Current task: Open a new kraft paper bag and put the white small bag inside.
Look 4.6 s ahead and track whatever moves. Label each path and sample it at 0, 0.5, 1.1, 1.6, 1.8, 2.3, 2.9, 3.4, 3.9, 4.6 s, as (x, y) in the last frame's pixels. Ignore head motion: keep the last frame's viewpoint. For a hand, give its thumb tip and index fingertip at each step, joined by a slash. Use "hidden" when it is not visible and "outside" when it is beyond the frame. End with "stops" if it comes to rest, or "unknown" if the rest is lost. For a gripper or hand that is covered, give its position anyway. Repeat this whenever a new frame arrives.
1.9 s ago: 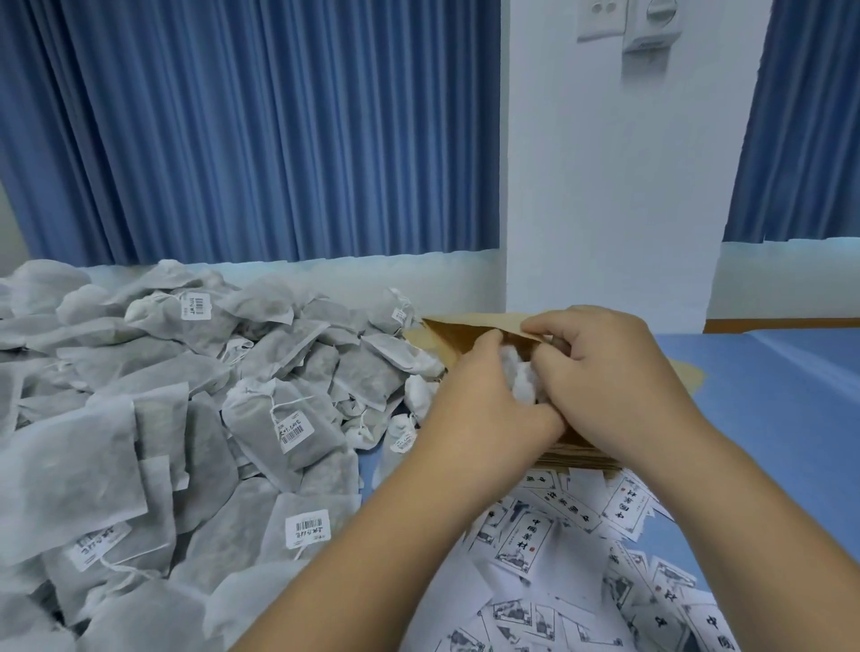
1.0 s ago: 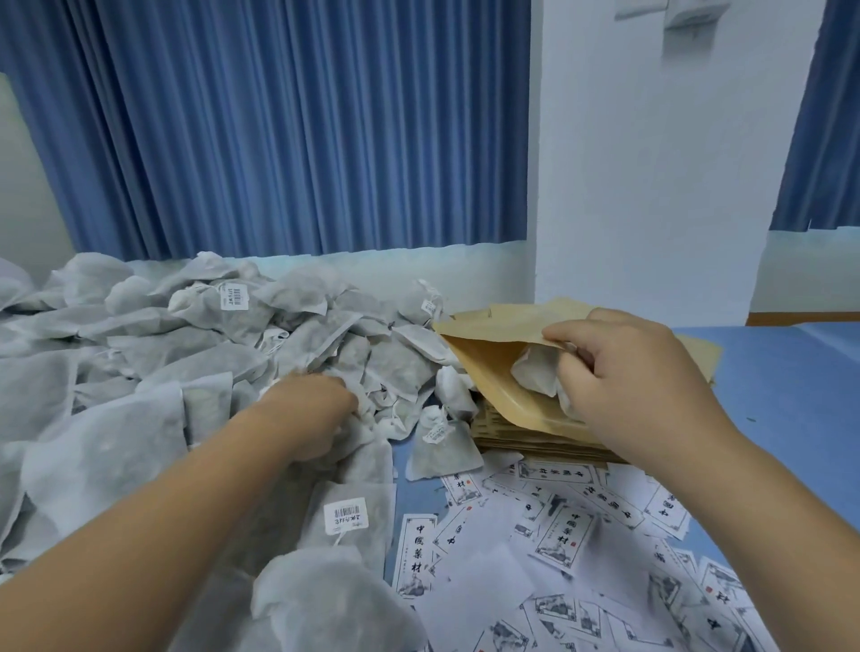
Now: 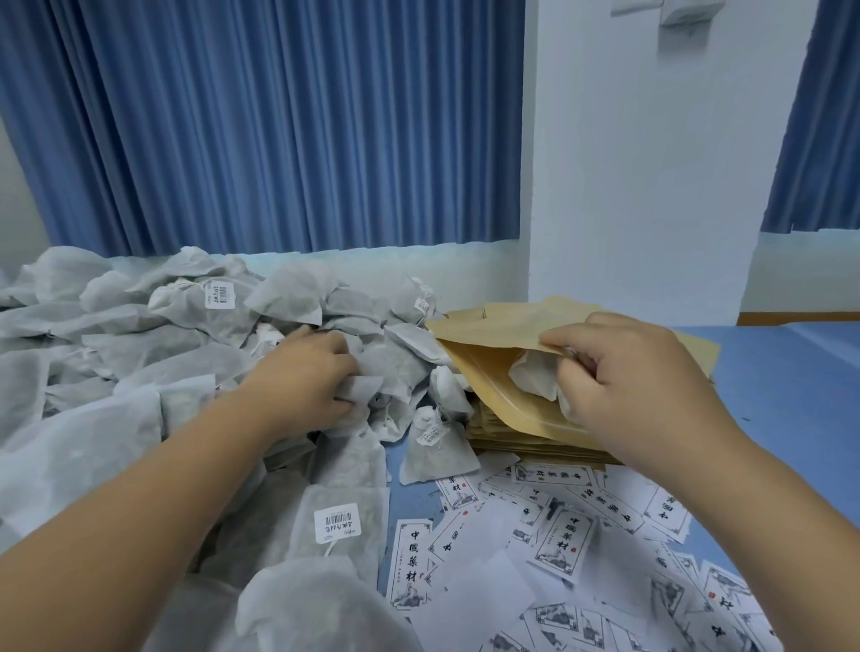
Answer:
kraft paper bag: (517, 360) (526, 356) (523, 324) (542, 325) (542, 318) (575, 337) (580, 326) (558, 337) (553, 360) (568, 324)
bunch of white sachets: (352, 393) (393, 406) (562, 384) (565, 374) (583, 351) (599, 377) (619, 363) (608, 367) (599, 378) hidden
white sachet with barcode tag: hidden hidden hidden hidden hidden (361, 475) (361, 475) (361, 475) (384, 462) (620, 379)
left hand: (358, 407)/(346, 383) (382, 431)/(387, 385) (526, 444)/(550, 353) (549, 396)/(546, 385) (573, 372)/(555, 358) (579, 383)/(552, 363) (578, 360)/(570, 357) (578, 394)/(590, 394) (380, 475)/(375, 456) (574, 385)/(570, 373)
right hand: (575, 361)/(555, 360) (584, 350)/(543, 337) (614, 324)/(576, 312) (613, 322)/(573, 309) (617, 328)/(578, 334) (610, 321)/(573, 301) (618, 310)/(575, 290) (629, 311)/(588, 291) (616, 319)/(576, 303) (618, 317)/(582, 296)

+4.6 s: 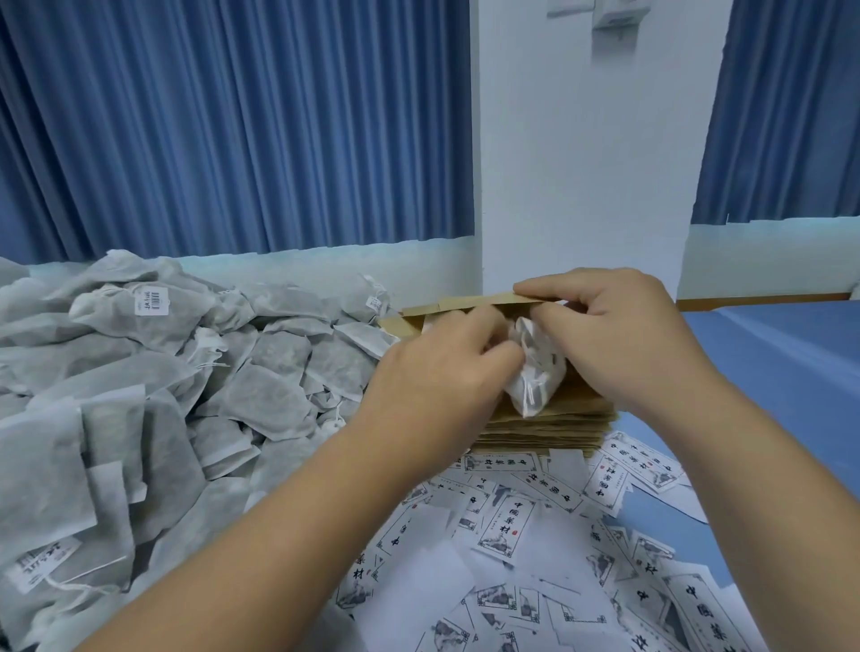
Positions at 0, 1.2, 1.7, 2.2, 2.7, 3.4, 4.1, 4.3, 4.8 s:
kraft paper bag: (497, 316) (503, 350) (499, 353) (502, 341) (510, 317) (517, 360) (503, 365) (534, 338) (530, 340)
white sachet with barcode tag: (531, 366) (545, 341) (536, 341) (540, 342) (548, 335) (537, 341) (486, 352) (509, 366) (508, 369)
printed paper label: hidden hidden (493, 546) (505, 410) (531, 398) (557, 385) hidden hidden hidden
left hand: (503, 374)/(500, 363) (565, 485)/(535, 484) (490, 516)/(463, 532) (454, 404)/(441, 428) (555, 363)/(543, 372) (488, 313)/(463, 259) (442, 341)/(469, 289) (546, 429)/(532, 321) (524, 392)/(517, 330)
right hand: (542, 307)/(509, 288) (568, 287)/(534, 269) (559, 293)/(526, 276) (568, 290)/(532, 274) (563, 295)/(528, 278) (563, 283)/(526, 268) (539, 435)/(527, 399) (552, 387)/(556, 392) (577, 367)/(576, 372)

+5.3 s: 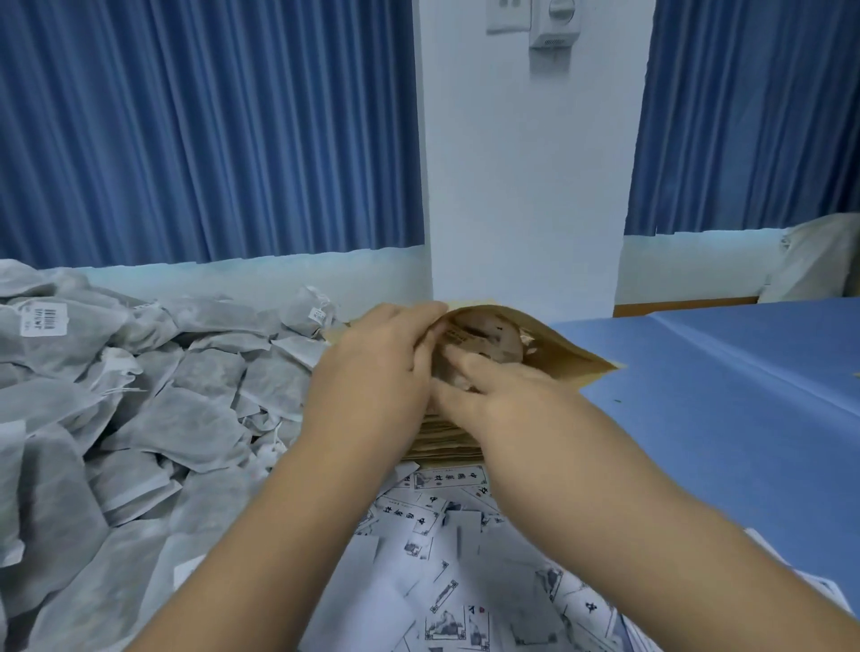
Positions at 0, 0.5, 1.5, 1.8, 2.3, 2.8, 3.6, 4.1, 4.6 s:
kraft paper bag: (511, 343) (478, 338) (472, 359) (462, 357) (460, 371) (452, 363) stops
left hand: (436, 319)/(454, 304) (426, 333)/(456, 315) (427, 354)/(460, 339) (478, 453)/(477, 405) (375, 450)/(415, 421) (379, 429)/(406, 415) (353, 407)/(343, 412) (355, 431)/(361, 420) (363, 437)/(363, 427)
right hand: (477, 433)/(412, 368) (465, 398)/(436, 389) (503, 406)/(515, 407) (521, 390)/(528, 400) (515, 449)/(475, 383) (514, 405)/(492, 400) (530, 385)/(531, 388) (541, 397)/(529, 392) (524, 393)/(535, 396)

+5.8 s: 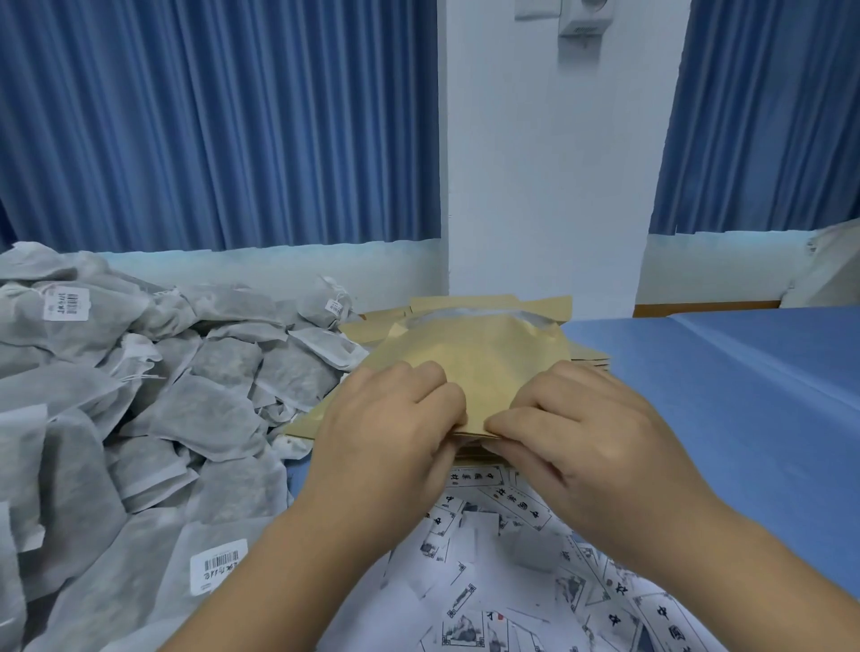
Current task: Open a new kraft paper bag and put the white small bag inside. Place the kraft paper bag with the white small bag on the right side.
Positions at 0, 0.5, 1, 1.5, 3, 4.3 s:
kraft paper bag: (470, 363) (475, 355) (478, 353) (481, 369) outside hidden
kraft paper bag: hidden hidden hidden hidden (556, 325) (467, 331)
left hand: (438, 424)/(442, 428) (442, 415)/(435, 408) (385, 371)/(381, 378) (367, 390)/(371, 375) (827, 400)/(837, 397) (470, 418)/(471, 400)
right hand: (505, 419)/(508, 427) (527, 392)/(529, 401) (603, 309)/(565, 342) (496, 436)/(477, 399) outside (476, 360)/(473, 361)

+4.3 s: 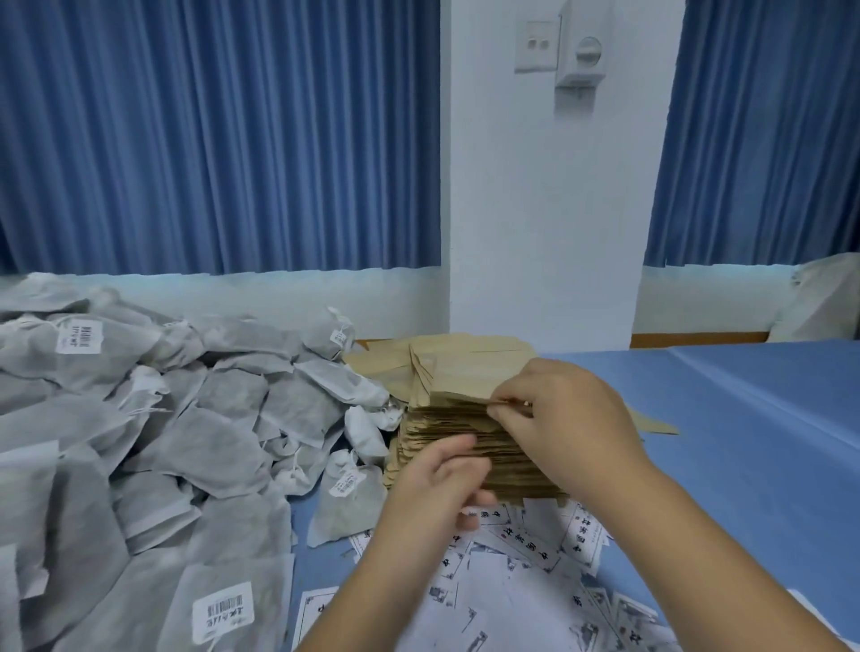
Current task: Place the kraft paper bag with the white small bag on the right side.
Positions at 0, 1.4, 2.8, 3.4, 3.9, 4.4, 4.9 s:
kraft paper bag: (477, 370) (434, 372) (457, 392) (432, 392) (445, 397) (481, 396) (505, 389)
left hand: (480, 456)/(480, 437) (462, 394)/(488, 386) (470, 413)/(485, 412) (454, 436)/(464, 411) (475, 455)/(487, 438) (489, 413)/(487, 440) (393, 471)/(382, 377)
right hand: (486, 398)/(483, 398) (478, 419)/(476, 409) (490, 396)/(495, 417) (442, 418)/(452, 432) (502, 422)/(471, 409) (544, 385)/(493, 366) (562, 387)/(519, 378)

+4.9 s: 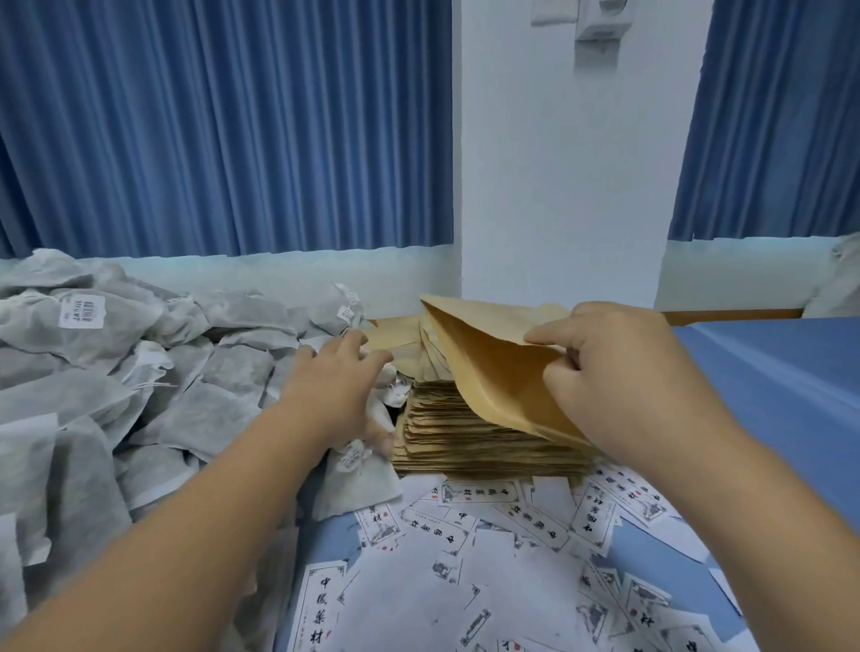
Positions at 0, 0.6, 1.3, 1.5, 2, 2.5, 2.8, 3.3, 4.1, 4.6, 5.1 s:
kraft paper bag: (511, 363) (509, 363) (508, 367) (533, 388) (534, 367) (527, 351) (495, 352) (476, 377) (478, 378) (482, 379) (486, 373)
bunch of white sachets: (376, 397) (338, 417) (364, 373) (466, 375) (510, 407) (526, 380) (515, 384) (497, 391) (497, 391) (502, 394) (508, 390)
bunch of white sachets: hidden hidden hidden hidden (205, 435) (205, 435) (205, 435) (228, 431) (317, 420) (353, 488) (337, 457)
left hand: (398, 448)/(388, 353) (342, 446)/(337, 384) (378, 394)/(350, 367) (488, 410)/(467, 330) (537, 419)/(516, 370) (536, 396)/(525, 358) (523, 387)/(517, 378) (240, 427)/(261, 403) (333, 418)/(315, 417) (360, 519)/(384, 454) (364, 486)/(371, 399)
right hand: (572, 360)/(526, 351) (565, 367)/(515, 354) (558, 370)/(518, 360) (545, 366)/(513, 360) (559, 358)/(514, 343) (556, 347)/(525, 330) (542, 357)/(504, 336) (536, 368)/(495, 346) (540, 369)/(495, 348) (541, 371)/(497, 350) (548, 367)/(502, 344)

